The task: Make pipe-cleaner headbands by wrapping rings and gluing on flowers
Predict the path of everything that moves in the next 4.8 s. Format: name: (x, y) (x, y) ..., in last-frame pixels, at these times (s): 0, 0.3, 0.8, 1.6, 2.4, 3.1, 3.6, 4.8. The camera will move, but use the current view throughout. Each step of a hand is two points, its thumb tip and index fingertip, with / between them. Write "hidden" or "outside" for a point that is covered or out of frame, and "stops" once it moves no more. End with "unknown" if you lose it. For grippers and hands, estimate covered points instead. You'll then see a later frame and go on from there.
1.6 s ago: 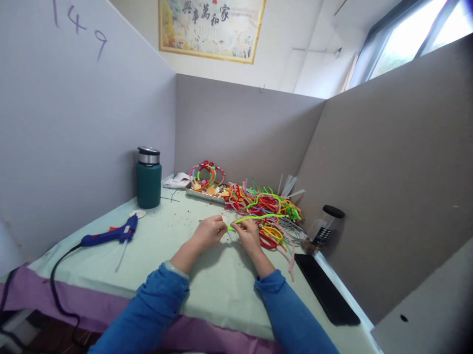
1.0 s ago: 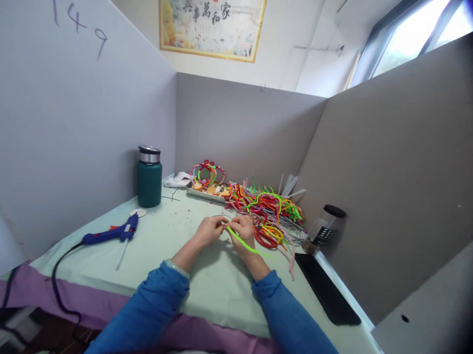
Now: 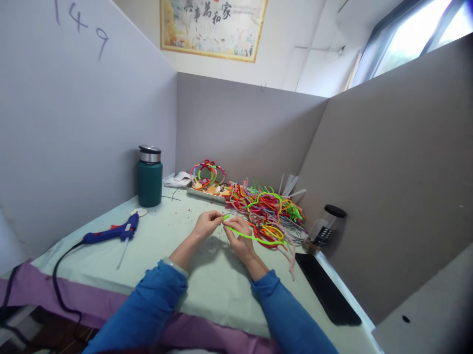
neon green pipe cleaner: (247, 236) (248, 227) (251, 228) (250, 225) (248, 229) (248, 221) (247, 222) (241, 222)
thin white headband ring: (223, 234) (225, 229) (229, 231) (231, 226) (224, 228) (225, 225) (225, 224) (231, 235)
left hand: (224, 219)/(225, 220) (225, 216)/(226, 216) (232, 223)/(231, 223) (231, 226)/(228, 220) (224, 218)/(227, 220) (228, 214)/(224, 216) (225, 216)/(223, 217) (227, 233)/(229, 235)
right hand: (227, 227)/(222, 224) (231, 223)/(228, 223) (231, 222)/(233, 228) (235, 220)/(236, 234) (231, 224)/(228, 223) stops

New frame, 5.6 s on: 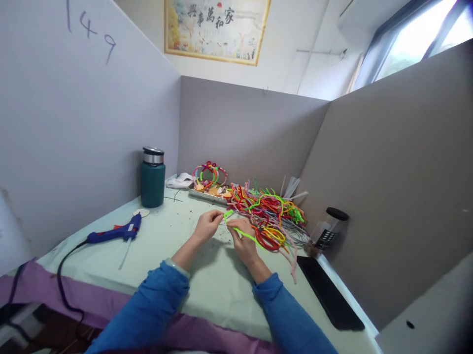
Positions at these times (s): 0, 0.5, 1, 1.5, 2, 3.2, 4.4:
neon green pipe cleaner: (239, 231) (242, 228) (239, 228) (235, 239) (236, 240) (230, 221) (223, 212)
thin white headband ring: (225, 228) (224, 227) (224, 226) (230, 241) (230, 244) (226, 246) (227, 246)
right hand: (231, 227)/(226, 226) (236, 224)/(231, 224) (244, 221)/(242, 219) (234, 222)/(230, 231) (234, 223)/(235, 227) stops

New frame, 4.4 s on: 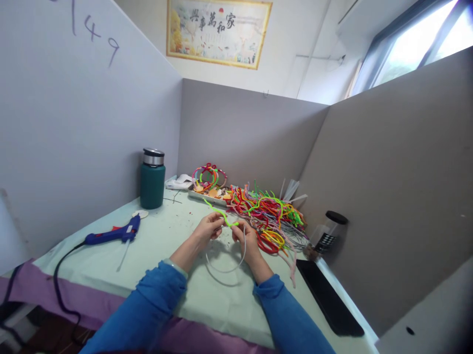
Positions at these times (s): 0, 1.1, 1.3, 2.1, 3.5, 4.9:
neon green pipe cleaner: (222, 214) (223, 241) (223, 239) (232, 220) (229, 224) (227, 217)
left hand: (227, 220)/(226, 219) (232, 228)/(231, 230) (231, 225)/(230, 227) (230, 221)/(231, 226) (230, 224)/(228, 230) (231, 225)/(231, 226)

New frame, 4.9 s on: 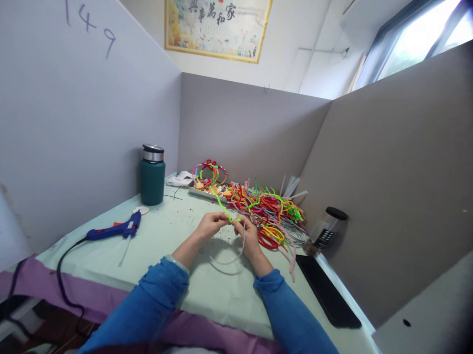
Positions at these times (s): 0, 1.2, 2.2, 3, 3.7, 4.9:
neon green pipe cleaner: (227, 213) (221, 233) (222, 233) (238, 231) (237, 235) (227, 223)
thin white headband ring: (226, 243) (226, 245) (226, 241) (228, 256) (225, 259) (224, 253)
left hand: (231, 221)/(231, 222) (234, 223)/(230, 226) (232, 219)/(231, 222) (234, 228)/(230, 232) (235, 235)/(231, 239) (226, 233)/(229, 236)
right hand: (234, 221)/(236, 226) (234, 222)/(234, 226) (225, 227)/(224, 233) (234, 224)/(234, 228) (234, 226)/(235, 229) (233, 226)/(228, 225)

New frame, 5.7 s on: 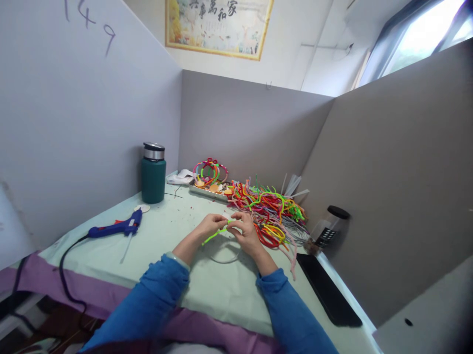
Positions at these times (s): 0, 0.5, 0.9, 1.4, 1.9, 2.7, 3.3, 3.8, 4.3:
neon green pipe cleaner: (219, 232) (224, 225) (226, 228) (236, 224) (236, 218) (239, 229) (238, 231) (232, 221) (228, 219)
thin white headband ring: (224, 247) (225, 242) (229, 244) (231, 238) (231, 234) (229, 250) (226, 255) (225, 244) (223, 244)
left hand: (231, 222)/(229, 227) (232, 220)/(230, 221) (235, 224)/(234, 223) (234, 220)/(235, 219) (231, 213)/(230, 215) (235, 224)/(231, 228) (235, 230)/(232, 234) (231, 220)/(226, 225) (231, 223)/(228, 224)
right hand: (229, 228)/(227, 229) (243, 216)/(241, 219) (227, 232)/(224, 230) (234, 224)/(232, 225) (236, 223)/(233, 222) (233, 224)/(233, 224) (236, 222)/(235, 220) (233, 224)/(234, 224) (231, 224)/(232, 224)

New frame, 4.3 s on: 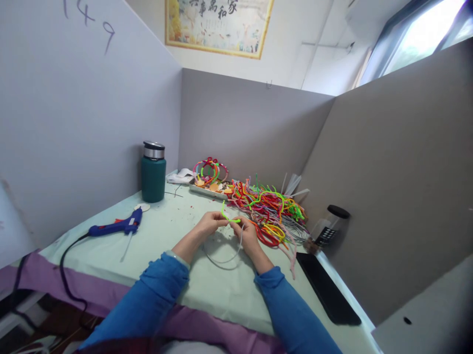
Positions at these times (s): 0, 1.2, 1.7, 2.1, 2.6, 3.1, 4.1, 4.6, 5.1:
neon green pipe cleaner: (228, 218) (223, 220) (227, 225) (233, 219) (227, 223) (235, 217) (239, 233) (233, 220) (232, 220)
thin white headband ring: (223, 243) (225, 243) (227, 242) (228, 241) (230, 240) (229, 240) (226, 256) (225, 242) (227, 241)
left hand: (231, 222)/(228, 223) (231, 218)/(230, 219) (232, 222)/(230, 220) (230, 221)/(230, 220) (234, 222)/(233, 220) (231, 215)/(228, 218) (236, 233)/(231, 235) (231, 220)/(227, 222) (232, 221)/(226, 221)

